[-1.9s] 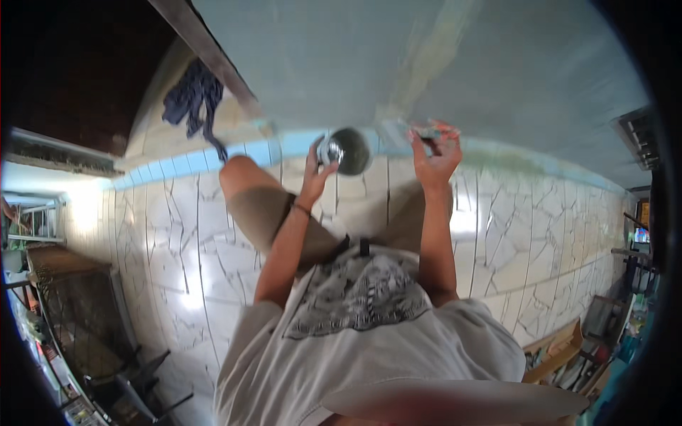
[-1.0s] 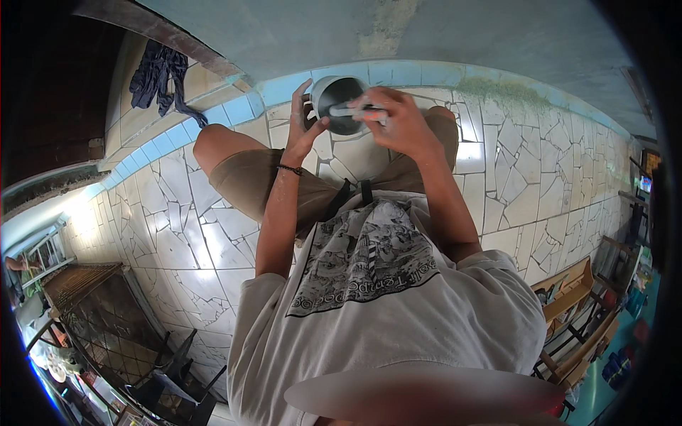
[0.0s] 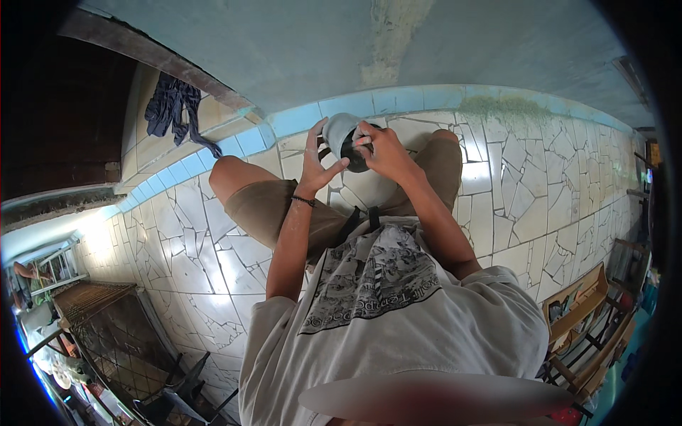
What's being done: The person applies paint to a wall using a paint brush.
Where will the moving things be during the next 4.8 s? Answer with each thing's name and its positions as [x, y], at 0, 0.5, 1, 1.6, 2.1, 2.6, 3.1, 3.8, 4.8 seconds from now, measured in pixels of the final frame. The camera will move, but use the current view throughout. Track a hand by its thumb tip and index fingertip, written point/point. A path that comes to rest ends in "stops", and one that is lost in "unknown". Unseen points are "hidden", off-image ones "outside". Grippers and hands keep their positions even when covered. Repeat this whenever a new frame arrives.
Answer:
small plastic paint bucket: [347, 140] [336, 128] [336, 128] [334, 126] [330, 122] [327, 120] [319, 118] [320, 112] [309, 113]
paint brush with orange-tipped handle: [360, 143] [383, 127] [378, 129] [346, 137] [370, 128] [368, 126] outside hidden hidden
left hand: [350, 162]/[326, 121] [336, 146]/[306, 116] [335, 145]/[306, 117] [338, 151]/[308, 118] [330, 141]/[297, 116] [322, 138]/[295, 116] [308, 136]/[287, 121] [306, 130]/[287, 116] [299, 131]/[279, 120]
right hand: [363, 147]/[357, 133] [394, 127]/[400, 124] [379, 136]/[380, 126] [350, 153]/[339, 143] [368, 134]/[377, 124] [382, 127]/[382, 126] outside unknown

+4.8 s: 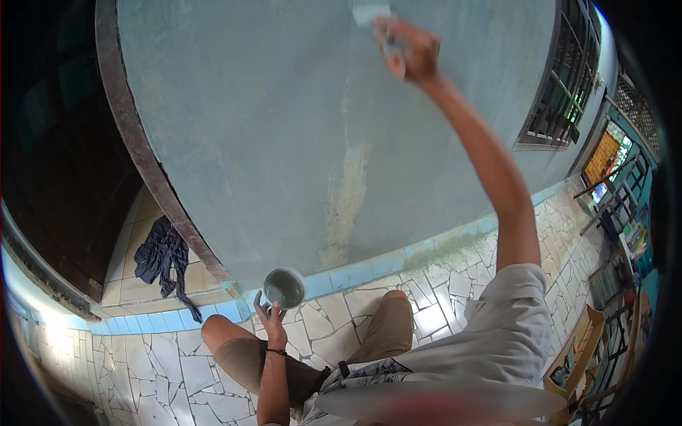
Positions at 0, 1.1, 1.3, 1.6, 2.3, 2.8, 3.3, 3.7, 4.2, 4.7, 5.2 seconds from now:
paint brush with orange-tipped handle: [380, 28] [424, 34] [387, 91] [371, 170] [385, 121] [358, 240] [385, 129] [371, 204] [359, 202] [346, 203] [343, 246]
right hand: [382, 41]/[384, 33] [402, 18]/[401, 12] [385, 122]/[389, 100] [374, 180]/[375, 171] [377, 120]/[381, 116] [360, 251]/[358, 247] [388, 139]/[386, 133] [371, 219]/[369, 211] [367, 206]/[359, 200] [345, 219]/[348, 217] [347, 253]/[341, 246]

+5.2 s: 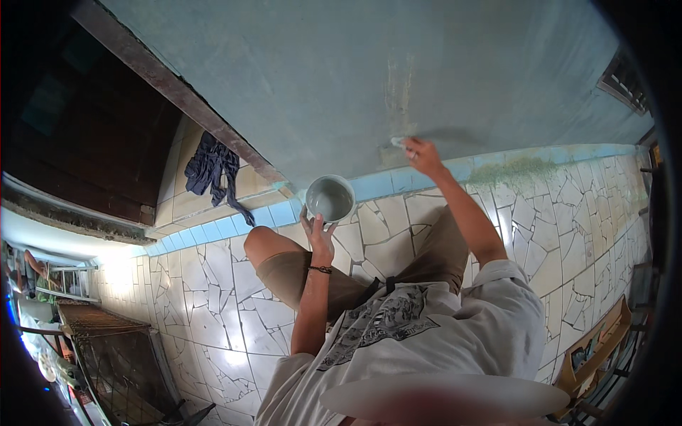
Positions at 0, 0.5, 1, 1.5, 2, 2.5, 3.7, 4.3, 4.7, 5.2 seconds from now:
small plastic paint bucket: [329, 199] [331, 198] [329, 197] [329, 194] [328, 197] [324, 194] [310, 170] [318, 171] [307, 179] [309, 181]
paint brush with orange-tipped handle: [404, 146] [457, 47] [412, 140] [419, 56] [396, 115] [399, 141] [412, 139] [420, 124] [414, 179] [417, 133]
left hand: [317, 215]/[305, 205] [319, 211]/[306, 202] [318, 212]/[306, 204] [317, 209]/[305, 201] [317, 212]/[306, 204] [313, 211]/[301, 203] [285, 186]/[286, 176] [284, 184]/[291, 158] [273, 193]/[288, 170] [282, 196]/[293, 173]
right hand: [408, 154]/[402, 145] [446, 46]/[462, 53] [416, 146]/[418, 142] [424, 66]/[424, 62] [393, 131]/[395, 133] [403, 147]/[399, 141] [410, 150]/[410, 148] [420, 127]/[428, 136] [412, 175]/[414, 183] [421, 130]/[424, 143]

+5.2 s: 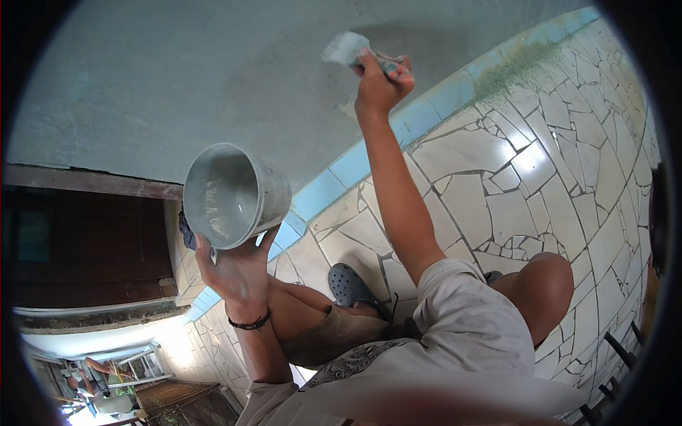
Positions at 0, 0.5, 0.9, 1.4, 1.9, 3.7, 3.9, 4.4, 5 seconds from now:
small plastic paint bucket: [234, 196] [244, 186] [245, 192] [249, 185] hidden [265, 188] [270, 186] [293, 163] [300, 156]
paint brush with orange-tipped handle: [365, 58] [395, 98] [406, 118] [376, 66] [400, 114] [407, 119] [401, 106] [403, 95] [394, 130]
left hand: [195, 237]/[216, 196] [201, 226]/[224, 187] [201, 239]/[227, 188] [206, 230]/[230, 183] unknown
right hand: [369, 52]/[384, 67] [396, 97]/[410, 106] [400, 116]/[407, 127] [376, 64]/[388, 73] [401, 114]/[411, 124] [405, 118]/[412, 126] [396, 105]/[404, 116] [408, 95]/[418, 106] [388, 130]/[395, 138]

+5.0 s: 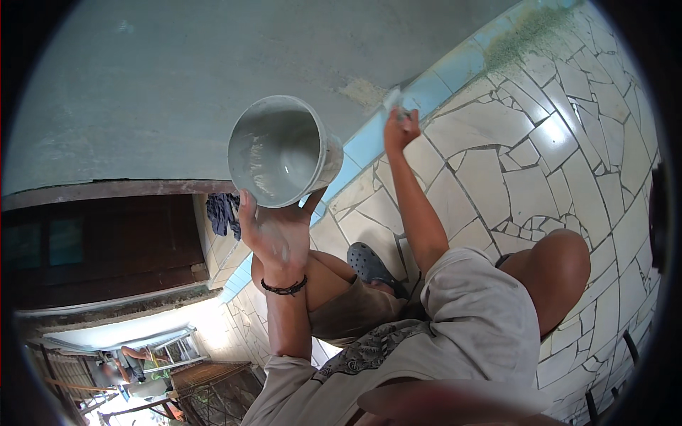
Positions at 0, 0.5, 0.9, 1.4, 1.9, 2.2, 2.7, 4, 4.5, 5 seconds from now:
small plastic paint bucket: [283, 150] [268, 160] [250, 166] [242, 178] [245, 180] [244, 181] [243, 185] [244, 184] hidden hidden
paint brush with orange-tipped handle: [399, 109] [321, 72] [367, 107] [373, 111] [331, 84] [359, 102] [408, 118] [380, 100] [373, 103] [384, 100]
left hand: [236, 195]/[261, 153] [223, 205]/[248, 160] [213, 208]/[234, 170] [205, 225]/[226, 181] [208, 221]/[226, 179] [208, 219]/[229, 178] [204, 232]/[224, 185] [208, 221]/[228, 179] unknown
right hand: [392, 109]/[400, 116] [323, 76]/[335, 79] [364, 109]/[375, 116] [371, 111]/[379, 119] [336, 87]/[344, 92] [363, 105]/[372, 110] [405, 116]/[410, 124] [383, 98]/[390, 106] [369, 101]/[377, 109] [383, 103]/[392, 110]

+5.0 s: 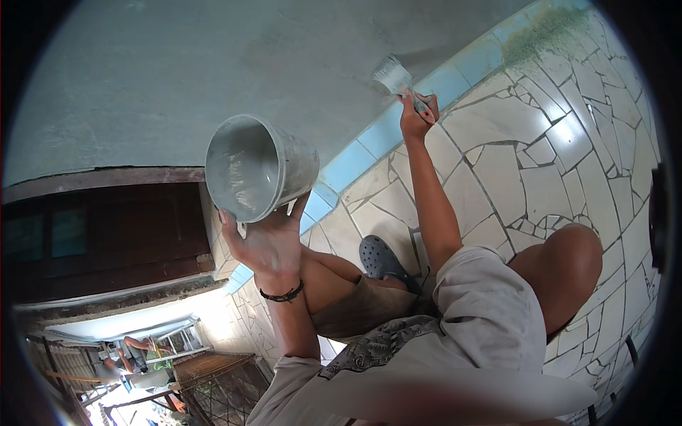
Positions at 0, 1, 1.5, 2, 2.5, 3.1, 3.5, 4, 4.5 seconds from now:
small plastic paint bucket: hidden [258, 169] [264, 167] [262, 171] [262, 169] [263, 166] [259, 173] [247, 183] [244, 186]
paint brush with orange-tipped handle: [405, 89] [394, 96] [354, 81] [391, 114] [381, 104] [387, 103] [409, 113] [383, 126] [415, 88]
right hand: [404, 92]/[413, 100] [404, 96]/[412, 105] [358, 85]/[367, 89] [388, 122]/[391, 126] [373, 104]/[378, 111] [388, 103]/[395, 113] [409, 110]/[413, 119] [378, 126]/[385, 132] [418, 87]/[422, 97]

